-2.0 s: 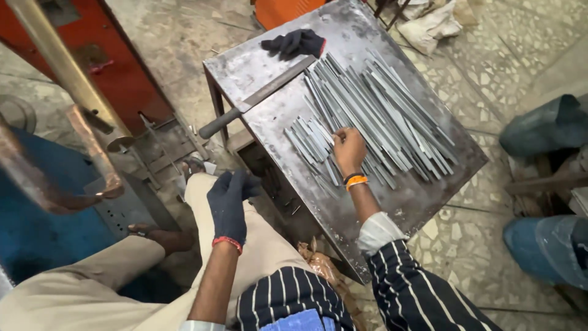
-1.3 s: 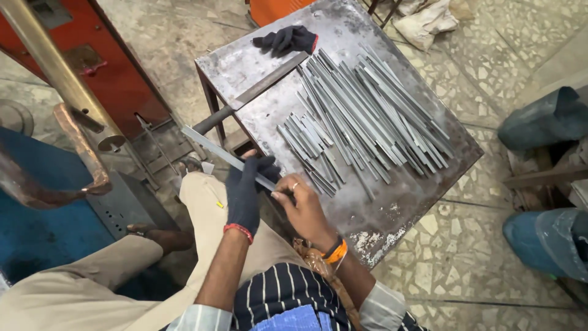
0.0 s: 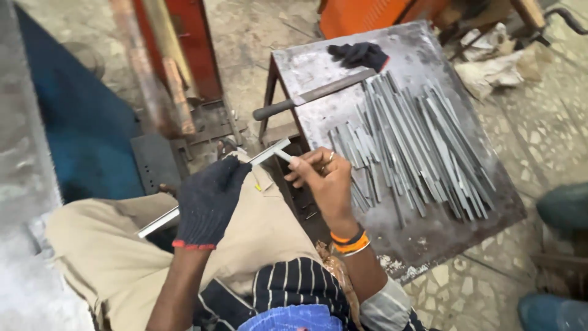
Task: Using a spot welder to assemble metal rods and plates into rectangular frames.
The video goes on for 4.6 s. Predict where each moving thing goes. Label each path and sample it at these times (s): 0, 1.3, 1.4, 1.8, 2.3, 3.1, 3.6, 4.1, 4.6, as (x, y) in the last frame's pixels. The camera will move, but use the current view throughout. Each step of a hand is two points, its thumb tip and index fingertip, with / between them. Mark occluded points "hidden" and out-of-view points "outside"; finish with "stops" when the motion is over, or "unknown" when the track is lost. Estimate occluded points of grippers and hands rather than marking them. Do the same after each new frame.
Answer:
long grey metal strip: (213, 188) (92, 225) (84, 226) (54, 227) (45, 223) (49, 220) (159, 189) (311, 170) (354, 134)
short grey metal strip: (290, 159) (227, 176) (225, 176) (213, 173) (206, 171) (202, 172) (271, 155) (391, 191) hidden
left hand: (245, 167)/(239, 166) (145, 198)/(137, 197) (139, 199)/(131, 196) (122, 190)/(108, 193) (114, 186)/(100, 184) (113, 183)/(102, 185) (159, 195)/(153, 182) (291, 165)/(287, 160) (311, 160)/(306, 153)
right hand: (296, 159)/(300, 166) (221, 176)/(219, 147) (218, 175)/(216, 148) (205, 169)/(203, 141) (197, 164)/(195, 138) (193, 164)/(192, 141) (261, 152)/(277, 116) (310, 171)/(303, 154) (333, 126)/(341, 127)

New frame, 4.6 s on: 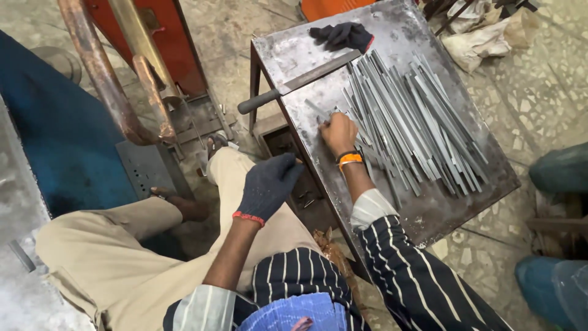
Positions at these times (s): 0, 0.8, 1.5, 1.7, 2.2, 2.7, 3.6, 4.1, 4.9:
long grey metal strip: (345, 131) (295, 154) (258, 150) (255, 149) (257, 151) (260, 155) (283, 172) (291, 176) (284, 189)
short grey metal strip: hidden hidden (351, 166) (349, 163) (353, 167) (354, 171) (358, 122) (369, 153) (361, 238)
short grey metal strip: hidden (251, 161) (159, 189) (157, 190) (160, 189) (163, 196) (192, 183) (215, 161) (245, 110)
left hand: (300, 167)/(294, 159) (263, 167)/(250, 149) (167, 200)/(137, 168) (165, 196)/(136, 164) (165, 194)/(144, 162) (171, 198)/(136, 167) (283, 176)/(295, 176) (279, 169)/(292, 169) (277, 166)/(282, 158)
right hand: (322, 125)/(330, 125) (263, 148)/(277, 139) (197, 166)/(196, 145) (188, 169)/(187, 147) (188, 168)/(195, 149) (193, 173)/(200, 155) (330, 147)/(321, 152) (366, 136)/(367, 135) (391, 127)/(392, 130)

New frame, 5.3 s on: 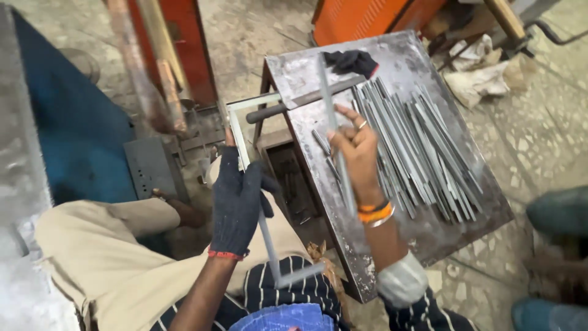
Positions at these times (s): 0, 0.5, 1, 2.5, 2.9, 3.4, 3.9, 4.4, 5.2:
long grey metal strip: (254, 195) (180, 244) (167, 249) (260, 187) (282, 135) (286, 138) (286, 143) (286, 148) (281, 157)
short grey metal strip: (301, 274) (255, 328) outside hidden (338, 75) (340, 76) (344, 86) (350, 93) (345, 111)
short grey metal strip: (254, 101) (154, 133) (142, 137) (176, 156) (196, 151) (195, 159) (195, 158) (195, 157) (183, 160)
long grey metal strip: (336, 136) (244, 213) (229, 220) (275, 137) (262, 80) (258, 87) (263, 96) (268, 100) (263, 110)
left hand: (257, 164)/(243, 139) (172, 211)/(131, 173) (156, 212)/(122, 176) (235, 220)/(209, 197) (190, 151)/(160, 140) (194, 148)/(178, 131) (193, 146)/(178, 131) (191, 146)/(186, 141) (180, 145)/(174, 133)
right hand: (331, 134)/(338, 112) (239, 217)/(234, 173) (223, 224)/(219, 179) (262, 153)/(244, 123) (225, 111)/(214, 99) (227, 117)/(212, 106) (229, 120)/(214, 109) (229, 125)/(214, 112) (225, 127)/(209, 116)

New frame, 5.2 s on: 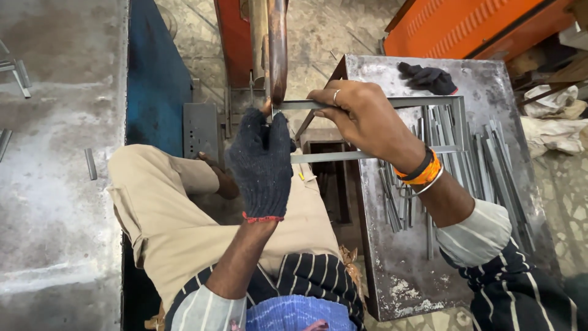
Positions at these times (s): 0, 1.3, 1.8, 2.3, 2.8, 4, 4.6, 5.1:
long grey metal strip: (372, 154) (285, 222) (284, 225) (373, 184) (376, 159) (312, 189) (192, 199) (181, 195)
short grey metal strip: (460, 124) (377, 193) (378, 197) (463, 161) (467, 133) (404, 162) (301, 166) (296, 153)
short grey metal strip: (277, 132) (188, 194) (190, 196) (279, 157) (282, 136) (231, 165) (76, 184) (43, 186)
long grey metal strip: (367, 103) (285, 166) (284, 170) (375, 132) (375, 107) (318, 137) (185, 145) (165, 136)
left hand: (280, 117)/(275, 105) (322, 170)/(323, 158) (306, 176)/(311, 156) (261, 146)/(297, 165) (281, 136)/(300, 143) (287, 152)/(299, 151) (264, 131)/(275, 136) (169, 106)/(203, 160)
right hand: (324, 111)/(312, 96) (253, 175)/(239, 155) (268, 182)/(269, 160) (327, 129)/(326, 125) (327, 110)/(327, 104) (281, 138)/(278, 133) (301, 150)/(313, 127) (292, 144)/(298, 126)

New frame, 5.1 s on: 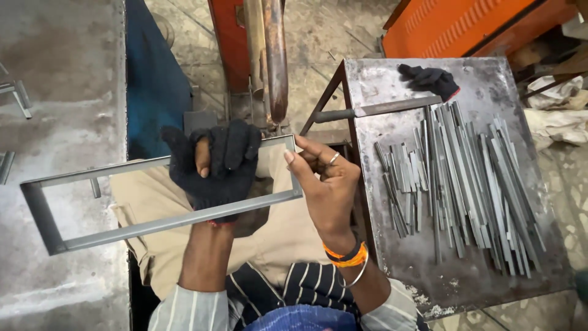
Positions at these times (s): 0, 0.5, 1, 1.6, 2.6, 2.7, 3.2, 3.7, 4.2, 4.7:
long grey metal strip: (179, 221) (162, 209) (175, 204) (93, 244) (28, 239) hidden hidden hidden hidden hidden
short grey metal strip: (294, 167) (285, 161) (289, 158) (246, 171) hidden hidden hidden hidden hidden hidden
short grey metal strip: (41, 218) (27, 198) (46, 197) hidden hidden hidden hidden hidden hidden hidden
long grey metal strip: (161, 161) (147, 148) (158, 146) (81, 172) (69, 223) (69, 223) hidden hidden hidden hidden
long grey metal strip: hidden hidden hidden hidden hidden hidden hidden (442, 153) (392, 160) (359, 138)
left hand: (164, 128)/(201, 179) (164, 110)/(190, 160) (171, 108)/(198, 160) (173, 128)/(182, 151) (251, 168)/(244, 163) (294, 168)/(285, 165) (355, 171)/(348, 171) (369, 170)/(362, 172) (379, 154)/(375, 148) (372, 124)/(374, 130)
right hand: (289, 157)/(295, 138) (283, 146)/(288, 131) (284, 143)/(289, 127) (257, 165)/(258, 156) (339, 176)/(339, 174) (372, 164)/(372, 165) (420, 144)/(422, 144) (436, 146)/(445, 144) (392, 166)/(398, 156) (391, 146)/(396, 148)

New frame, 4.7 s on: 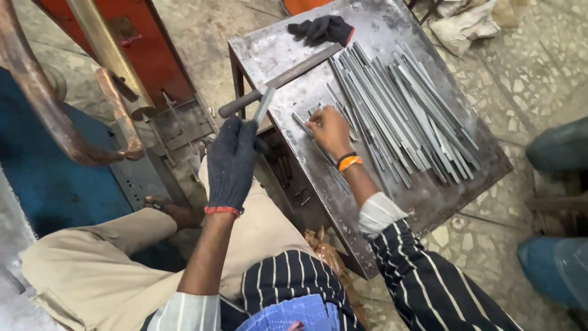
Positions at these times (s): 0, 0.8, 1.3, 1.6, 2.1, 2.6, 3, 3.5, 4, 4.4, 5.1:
long grey metal strip: (243, 143) (167, 202) (50, 269) outside outside outside (159, 203) (279, 156) (294, 138) (260, 147) (208, 153)
short grey metal strip: (315, 120) (286, 143) (199, 187) (150, 201) (123, 194) (132, 182) (270, 159) (365, 162) hidden hidden (308, 164)
short grey metal strip: hidden hidden hidden hidden hidden hidden hidden hidden hidden (203, 171) (102, 201)
left hand: (249, 123)/(258, 127) (212, 165)/(206, 162) (119, 221)/(113, 216) (48, 244)/(41, 239) (18, 229)/(5, 222) (41, 217)/(33, 222) (164, 205)/(165, 196) (244, 168)/(242, 163) (256, 166)/(244, 146) (215, 181)/(199, 156) (117, 210)/(86, 178)
right hand: (307, 123)/(313, 122) (271, 143)/(284, 131) (192, 194)/(187, 162) (141, 206)/(131, 174) (106, 199)/(99, 168) (128, 192)/(129, 121) (254, 158)/(268, 115) (295, 151)/(285, 142) (269, 140)/(274, 141) (243, 144)/(249, 137) (173, 167)/(161, 143)

